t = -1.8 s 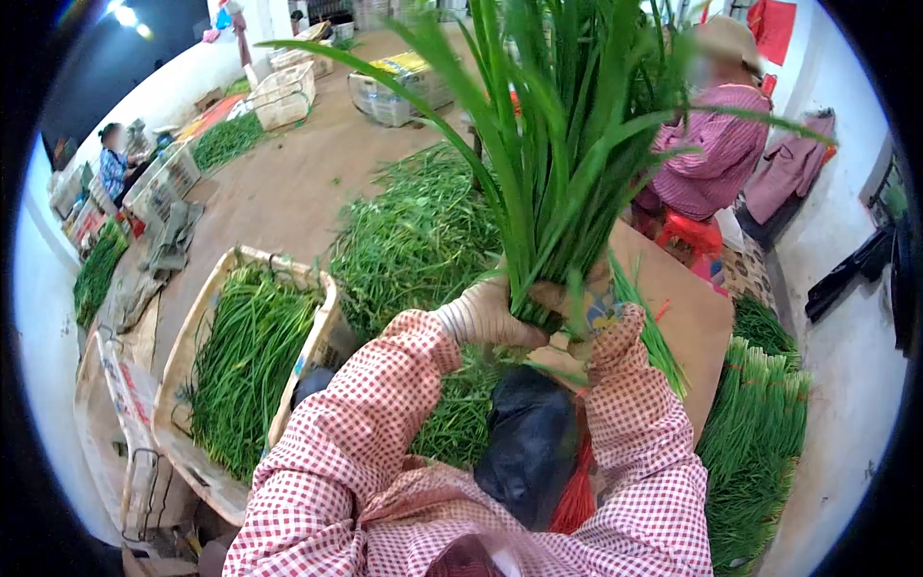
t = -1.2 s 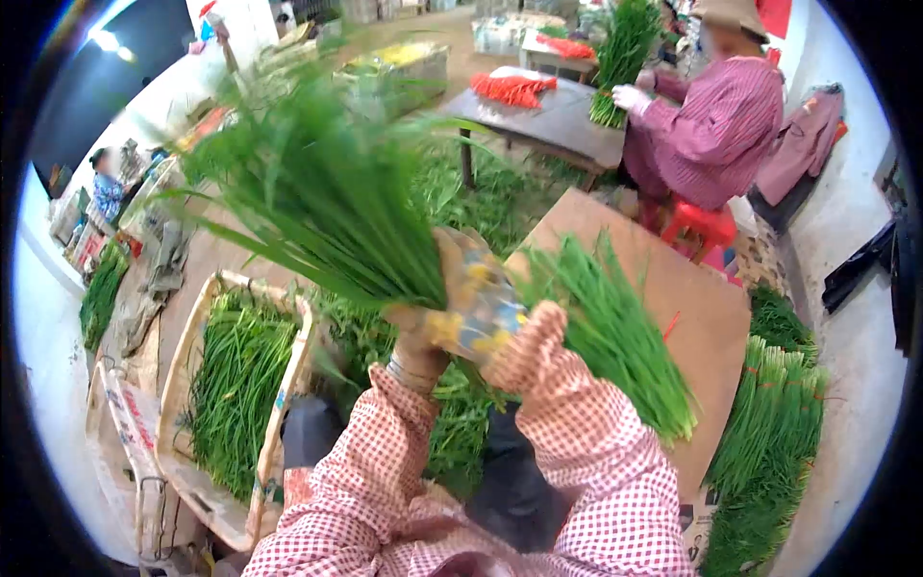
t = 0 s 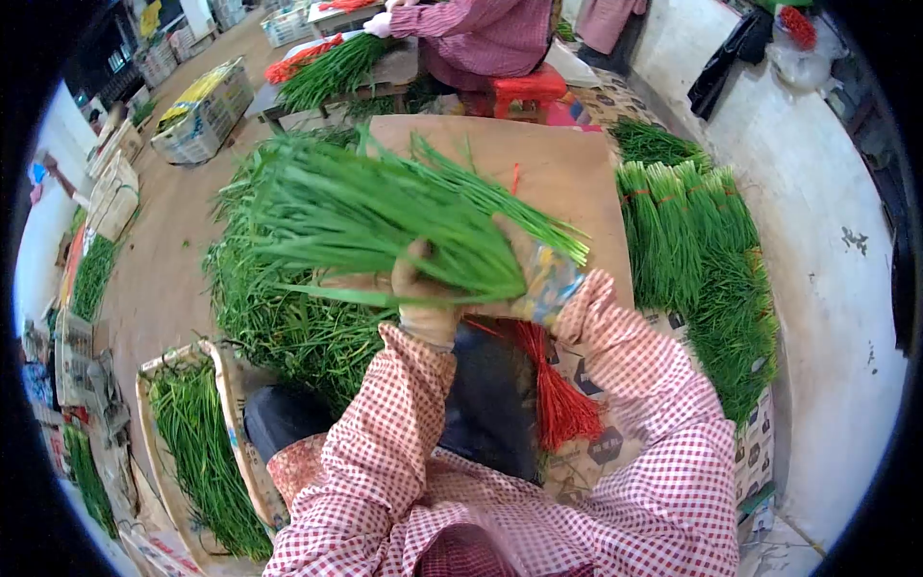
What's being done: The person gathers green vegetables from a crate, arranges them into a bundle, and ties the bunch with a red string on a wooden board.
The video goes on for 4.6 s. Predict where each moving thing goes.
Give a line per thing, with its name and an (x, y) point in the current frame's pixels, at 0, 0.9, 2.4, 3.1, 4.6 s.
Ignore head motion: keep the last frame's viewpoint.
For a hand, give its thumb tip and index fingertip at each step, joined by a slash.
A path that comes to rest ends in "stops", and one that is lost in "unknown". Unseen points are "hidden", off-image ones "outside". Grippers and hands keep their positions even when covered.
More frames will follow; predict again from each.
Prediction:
bunch of green chives: (397, 231) (451, 209) (448, 206) (443, 221) (443, 226)
red string: (515, 179) (515, 179) (515, 179) (509, 198) (505, 232)
left hand: (401, 241)/(425, 210) (521, 277)/(561, 213) (497, 266)/(517, 203) (503, 272)/(510, 215) (504, 271)/(518, 218)
right hand: (481, 295)/(483, 220) (547, 267)/(544, 206) (535, 271)/(532, 216) (510, 189)/(518, 174) (492, 323)/(481, 303)

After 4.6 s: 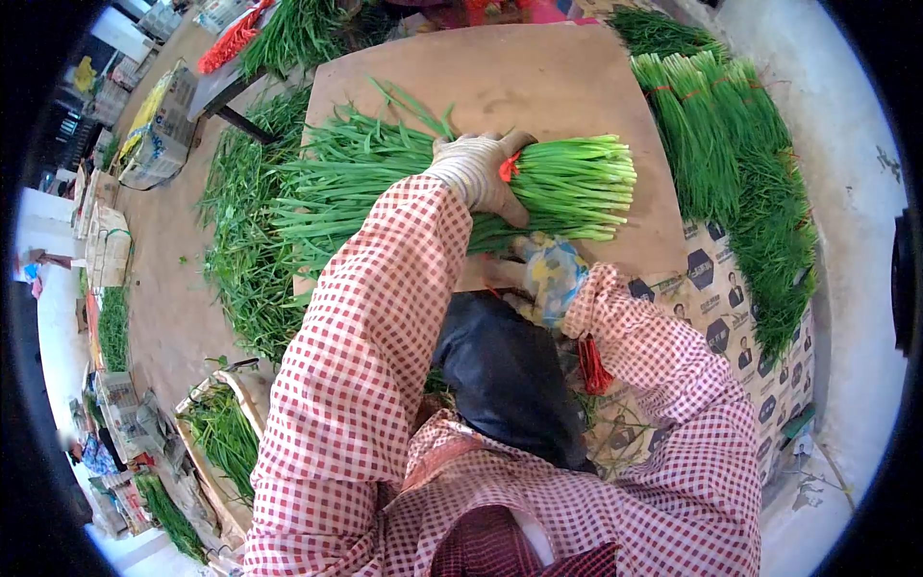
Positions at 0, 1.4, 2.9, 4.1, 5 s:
red string: (509, 169) (543, 178) (525, 151) (528, 137) (537, 160)
left hand: (517, 224)/(524, 147) (521, 224)/(519, 143) (523, 219)/(518, 140) (509, 134)/(507, 132) (526, 183)/(519, 148)
right hand: (513, 292)/(496, 267) (553, 218)/(561, 174) (532, 163)/(539, 142) (525, 158)/(542, 124) (530, 142)/(531, 141)

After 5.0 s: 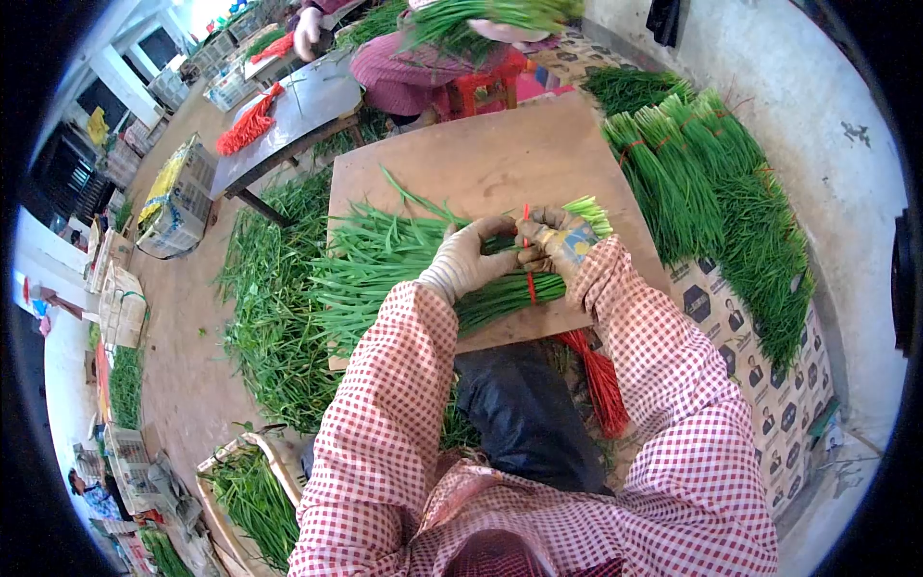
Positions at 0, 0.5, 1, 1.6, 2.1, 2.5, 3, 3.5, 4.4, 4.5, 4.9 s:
bunch of green chives: (430, 263) (440, 269) (448, 264) (461, 283) (453, 254) (466, 242) (499, 253) (529, 134) (430, 281) (431, 283) (438, 282)
red string: (526, 238) (525, 249) (529, 260) (533, 278) (545, 272) (548, 256) (524, 326) (522, 307) (517, 274) stops
left hand: (520, 257)/(513, 228) (524, 303)/(511, 217) (525, 313)/(509, 261) (539, 295)/(550, 294) (483, 263)/(499, 263) (513, 293)/(522, 289) (587, 360)/(514, 324) (540, 287)/(484, 225) (515, 308)/(504, 217) (516, 309)/(505, 219) (516, 305)/(507, 234)
right hand: (520, 224)/(520, 222) (525, 278)/(533, 271) (579, 235)/(572, 239) (541, 353)/(541, 355) (563, 209)/(565, 208) (529, 273)/(532, 227) (523, 317)/(527, 282) (516, 223)/(496, 197) (553, 279)/(552, 269) (562, 294)/(565, 290) (550, 212)/(548, 205)

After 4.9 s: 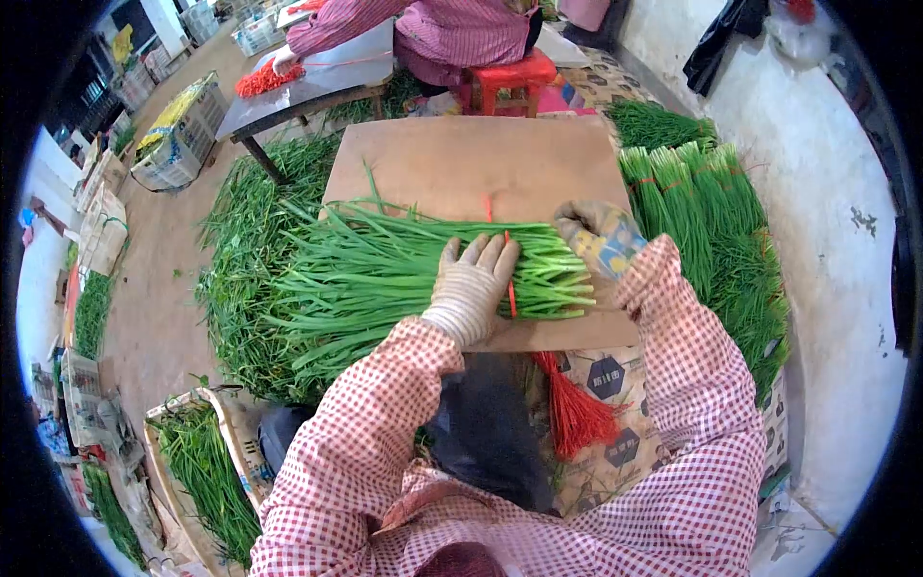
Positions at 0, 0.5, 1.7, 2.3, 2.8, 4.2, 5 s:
bunch of green chives: (430, 274) (421, 278) (422, 266) (416, 270) (409, 273) (420, 268) (419, 268)
red string: (511, 288) (516, 286) (515, 273) (516, 274) (525, 280) (524, 268) (524, 270)
left hand: (502, 313)/(510, 241) (499, 301)/(512, 241) (500, 308)/(494, 212) (500, 313)/(497, 232) (502, 300)/(505, 226) (503, 237)/(492, 233) (505, 237)/(498, 232)
right hand: (560, 229)/(557, 221) (503, 194)/(514, 194) (512, 241)/(519, 236) (527, 261)/(534, 245) (522, 259)/(528, 251) (509, 225)/(512, 219) (509, 225)/(511, 224)

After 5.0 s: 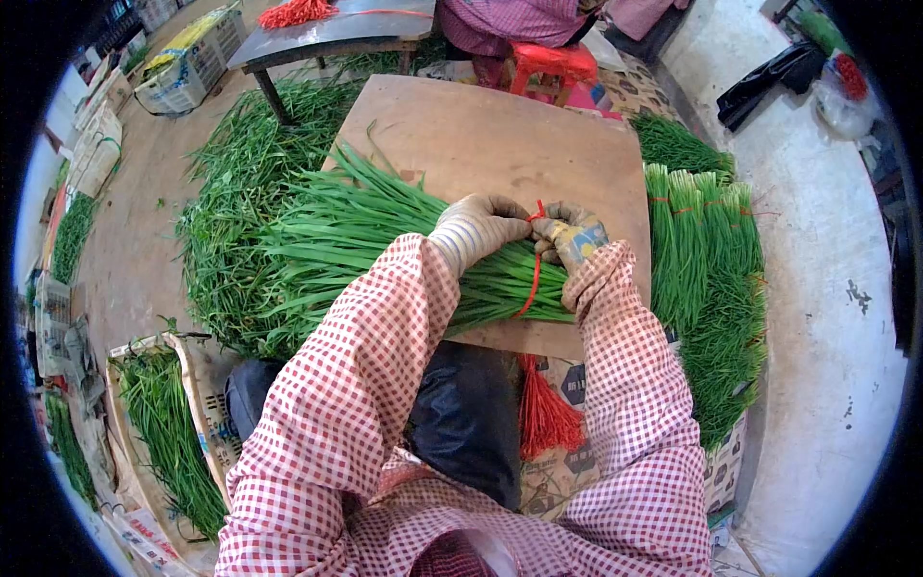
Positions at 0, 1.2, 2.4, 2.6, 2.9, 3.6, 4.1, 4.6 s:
bunch of green chives: (425, 242) (420, 251) (418, 247) (415, 242) (418, 251) (420, 252) (401, 248) (452, 228)
red string: (538, 267) (536, 264) (534, 263) (534, 260) (519, 283) (508, 303) (524, 288) (520, 279)
left hand: (525, 229)/(517, 221) (520, 217)/(508, 211) (519, 228)/(514, 220) (528, 268)/(513, 206) (512, 315)/(519, 212) (504, 303)/(518, 222) (490, 308)/(522, 230) (497, 375)/(496, 343)
right hand: (533, 217)/(534, 216) (526, 230)/(541, 200) (526, 218)/(527, 216) (527, 208)/(528, 202) (525, 320)/(531, 303) (518, 364)/(526, 365) (598, 318)/(595, 288) (528, 318)/(508, 275)

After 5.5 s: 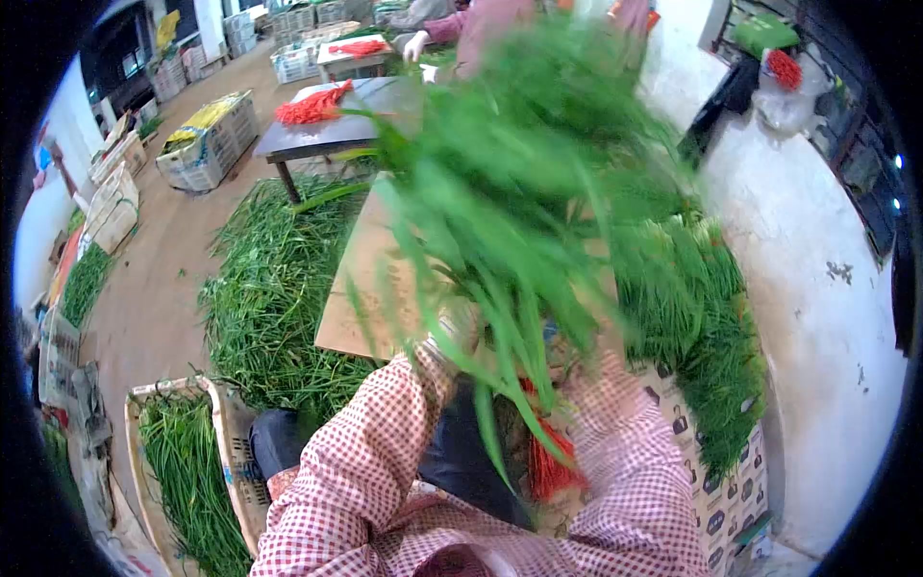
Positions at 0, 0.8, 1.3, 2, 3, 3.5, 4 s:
bunch of green chives: (519, 231) (439, 289) (450, 291) (453, 302) (458, 316) (461, 316) (363, 318)
red string: hidden (526, 331) (525, 328) (521, 325) (523, 337) (515, 350) (346, 310)
left hand: (521, 293)/(522, 282) (440, 301)/(429, 285) (461, 310)/(455, 292) (299, 322)/(289, 310) (513, 358)/(535, 293) (520, 350)/(526, 297) (372, 290)/(389, 236)
right hand: (511, 319)/(515, 255) (513, 348)/(522, 304) (517, 346)/(524, 304) (518, 336)/(526, 302) (526, 360)/(527, 369) (516, 396)/(504, 400) (519, 346)/(510, 335)

